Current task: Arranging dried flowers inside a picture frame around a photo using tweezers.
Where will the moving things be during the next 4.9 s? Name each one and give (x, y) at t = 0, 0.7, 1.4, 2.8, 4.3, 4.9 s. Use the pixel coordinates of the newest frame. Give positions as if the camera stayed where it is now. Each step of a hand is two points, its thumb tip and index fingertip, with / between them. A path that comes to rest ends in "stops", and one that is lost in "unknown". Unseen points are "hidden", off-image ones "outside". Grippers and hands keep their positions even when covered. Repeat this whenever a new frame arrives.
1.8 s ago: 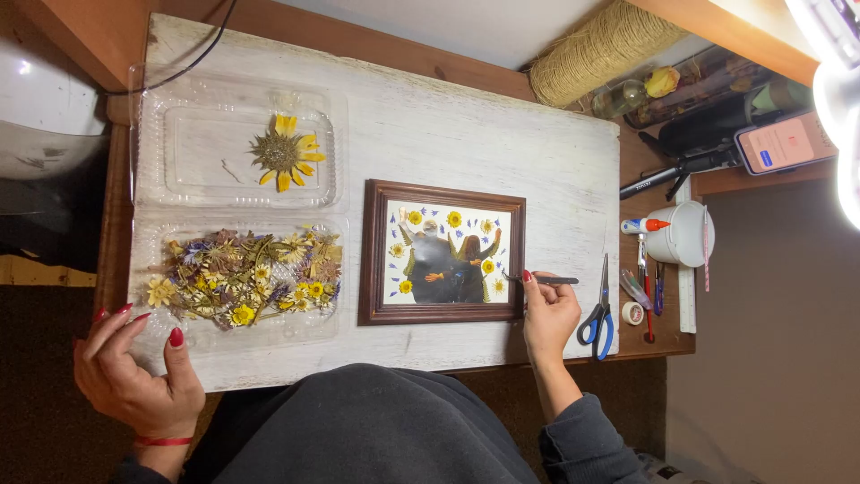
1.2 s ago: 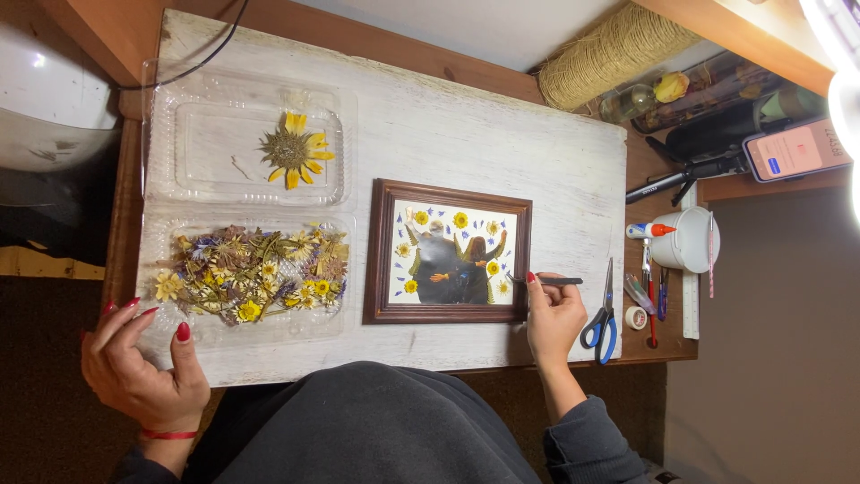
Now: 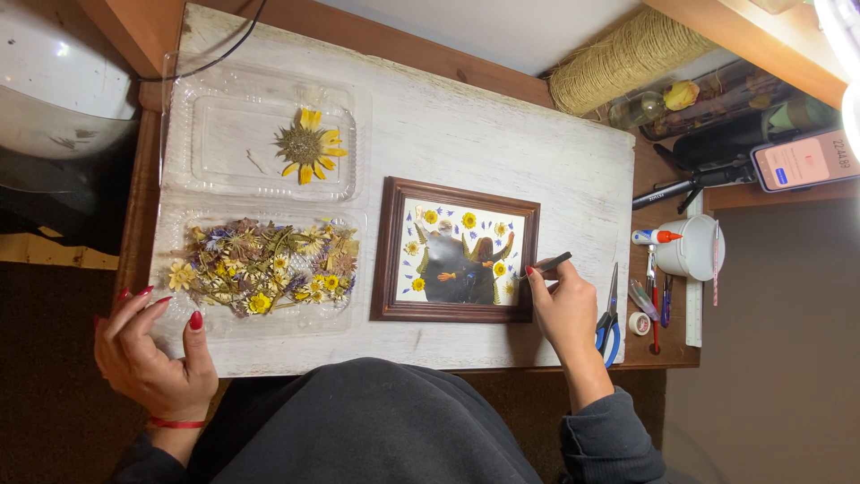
dark metal curved tweezers: (546, 265) (546, 261) (562, 271) (319, 226) (298, 229) (291, 235)
left hand: (198, 319)/(164, 307) (259, 315)/(226, 297) (434, 326)/(431, 297) (221, 329)/(190, 310) stops
right hand: (531, 271)/(541, 268) (533, 267)/(544, 267) (547, 275)/(550, 283) (319, 241)/(323, 232) (304, 246)/(303, 237) (299, 248)/(302, 237)

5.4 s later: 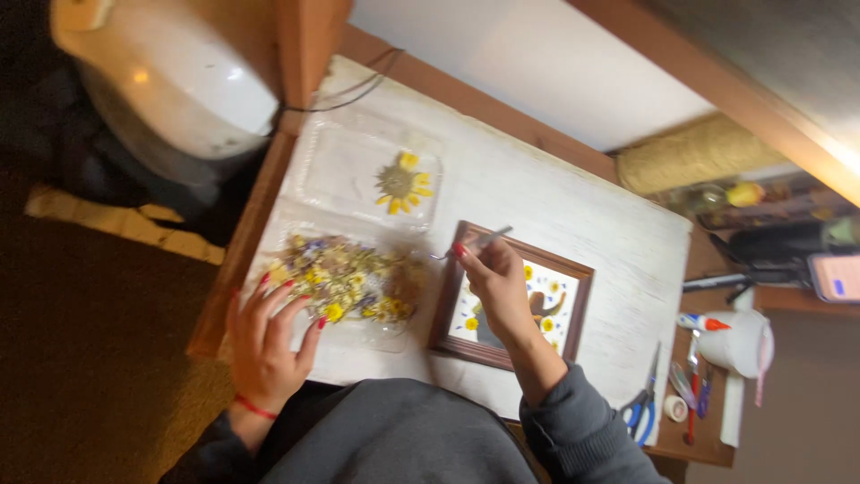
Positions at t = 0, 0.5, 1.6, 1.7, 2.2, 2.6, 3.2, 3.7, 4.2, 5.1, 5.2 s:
dark metal curved tweezers: (478, 242) (619, 314) (607, 303) (609, 305) (604, 305) (597, 308) (573, 280) (432, 233) (405, 233) (432, 267) (441, 271)
tiny blue dried petal: (434, 257) (579, 302) (569, 297) (570, 298) (572, 298) (573, 299) hidden hidden hidden hidden hidden
left hand: (316, 323)/(303, 298) (322, 313)/(306, 292) (330, 314)/(313, 293) (331, 314)/(314, 294) (330, 315)/(312, 295) (329, 317)/(310, 295) (320, 320)/(307, 297) (309, 327)/(297, 309) (264, 341)/(254, 325) (319, 323)/(317, 307) (326, 319)/(325, 301)
right hand: (464, 252)/(465, 251) (602, 311)/(606, 309) (591, 301)/(593, 302) (592, 301)/(593, 303) (587, 303)/(592, 304) (585, 306)/(590, 306) (556, 283)/(559, 277) (412, 243)/(425, 234) (392, 243)/(402, 231) (418, 282)/(426, 273) (430, 285)/(437, 273)

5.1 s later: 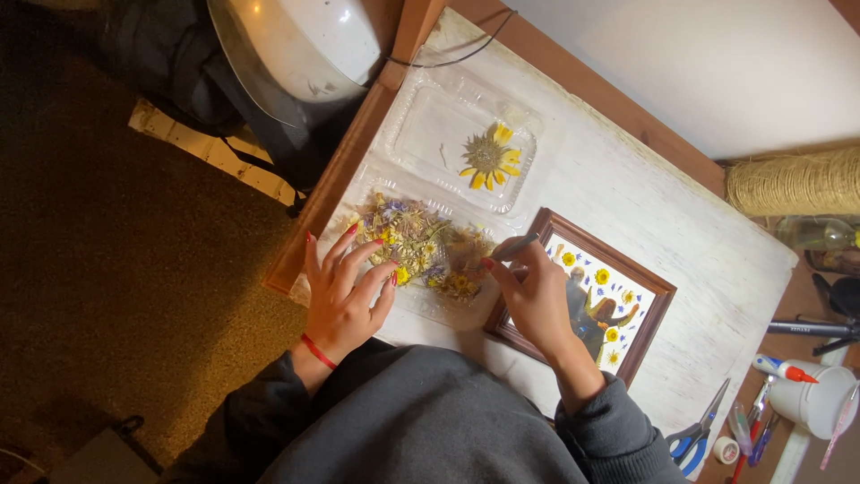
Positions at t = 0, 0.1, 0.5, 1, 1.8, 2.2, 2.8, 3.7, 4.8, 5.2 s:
dark metal curved tweezers: (509, 251) (518, 258) (528, 249) (553, 237) (524, 245) (524, 245) (500, 263) (460, 227) (503, 239) (499, 246)
left hand: (389, 281)/(392, 266) (397, 280)/(400, 262) (442, 260)/(445, 234) (444, 250)/(448, 232) (447, 251)/(450, 227) (446, 254)/(449, 231) (423, 246)/(435, 221) (377, 270)/(402, 254) (374, 268)/(363, 240) (375, 268)/(363, 239)
right hand: (492, 264)/(501, 257) (505, 269)/(514, 258) (510, 256)/(521, 246) (532, 241)/(546, 234) (510, 252)/(517, 244) (509, 249)/(518, 243) (490, 268)/(499, 261) (449, 245)/(457, 232) (490, 239)/(503, 236) (489, 244)/(495, 241)

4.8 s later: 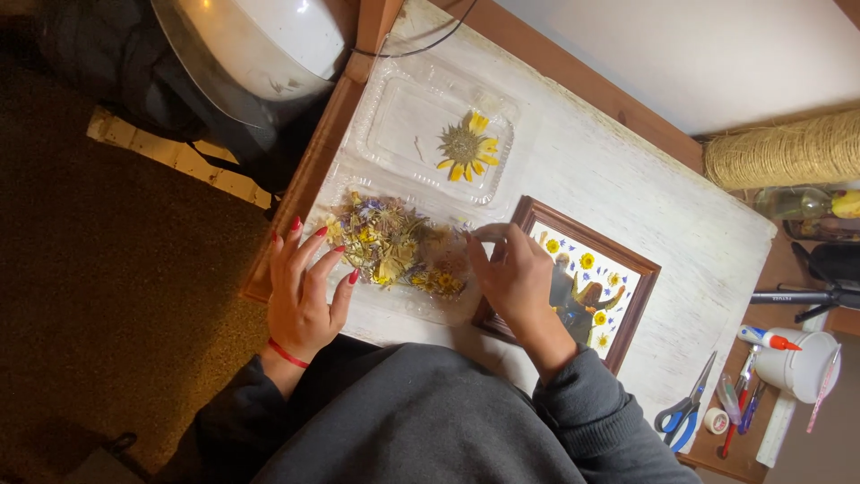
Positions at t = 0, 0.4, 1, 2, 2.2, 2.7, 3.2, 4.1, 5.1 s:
dark metal curved tweezers: (484, 237) (480, 243) (524, 252) (569, 294) (586, 297) (595, 315) (635, 334) (699, 309) (681, 283)
small blue-purple dried petal: hidden hidden (467, 261) (502, 298) (510, 275) (533, 270) (573, 288) (643, 290) (631, 285)
left hand: (352, 275)/(338, 248) (354, 274)/(338, 247) (401, 265)/(404, 246) (503, 299)/(508, 301) (508, 282)/(516, 279) (536, 275)/(543, 271) (578, 293)/(585, 290) (464, 237)/(464, 223) (246, 242)/(238, 238)
right hand: (470, 237)/(483, 234) (470, 242)/(476, 239) (507, 262)/(511, 255) (555, 306)/(558, 296) (568, 307)/(572, 302) (585, 308)/(586, 305) (624, 323)/(623, 319) (686, 306)/(703, 305) (663, 288)/(681, 285)

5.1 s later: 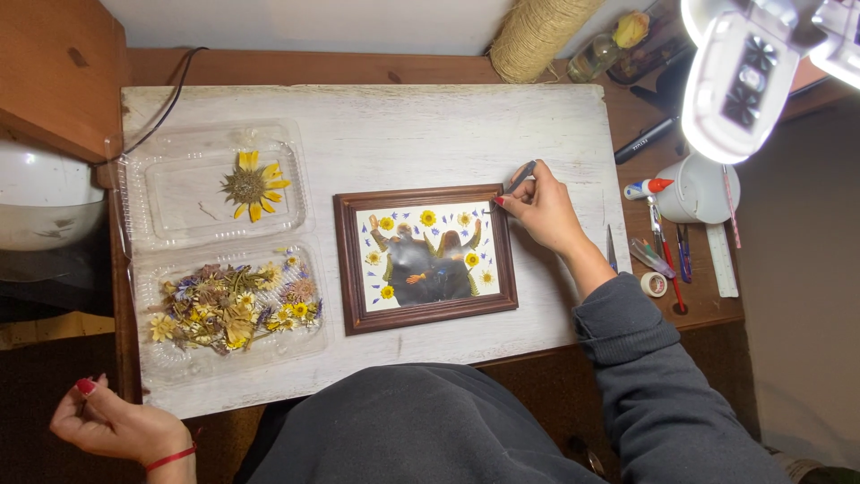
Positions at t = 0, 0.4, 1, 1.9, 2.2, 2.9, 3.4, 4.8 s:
dark metal curved tweezers: (513, 186) (512, 186) (508, 194) (509, 193) (541, 190) (325, 240) (281, 231) (448, 191)
left hand: (93, 393)/(91, 392) (78, 397)/(77, 397) (78, 398)/(77, 397) (74, 400)/(70, 400) (76, 407)/(74, 406) (55, 403)/(61, 396) (39, 413)/(55, 398) (80, 390)/(93, 383)
right hand: (501, 200)/(515, 188) (502, 203)/(515, 189) (497, 203)/(510, 195) (498, 203)/(509, 195) (527, 192)/(528, 192) (320, 257)/(322, 250) (268, 250)/(284, 235) (433, 200)/(443, 191)

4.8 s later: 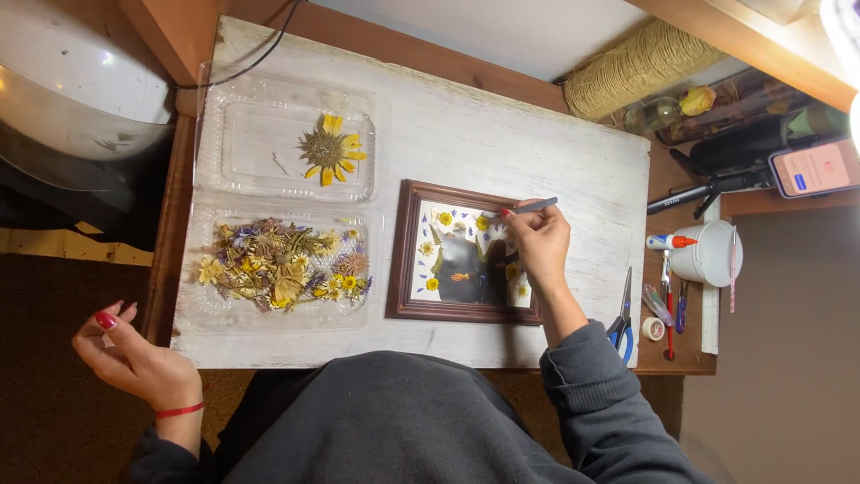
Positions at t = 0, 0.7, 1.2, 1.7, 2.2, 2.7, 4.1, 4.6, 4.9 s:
dark metal curved tweezers: (524, 208) (513, 211) (518, 212) (411, 228) (371, 242) (379, 221) (473, 258) (475, 279) (476, 278)
right hand: (508, 213)/(518, 208) (497, 217)/(506, 211) (508, 221)/(513, 212) (400, 243)/(407, 234) (362, 261)/(377, 248) (365, 233)/(381, 220) (462, 265)/(474, 252) (460, 292)/(472, 284) (460, 289)/(470, 283)

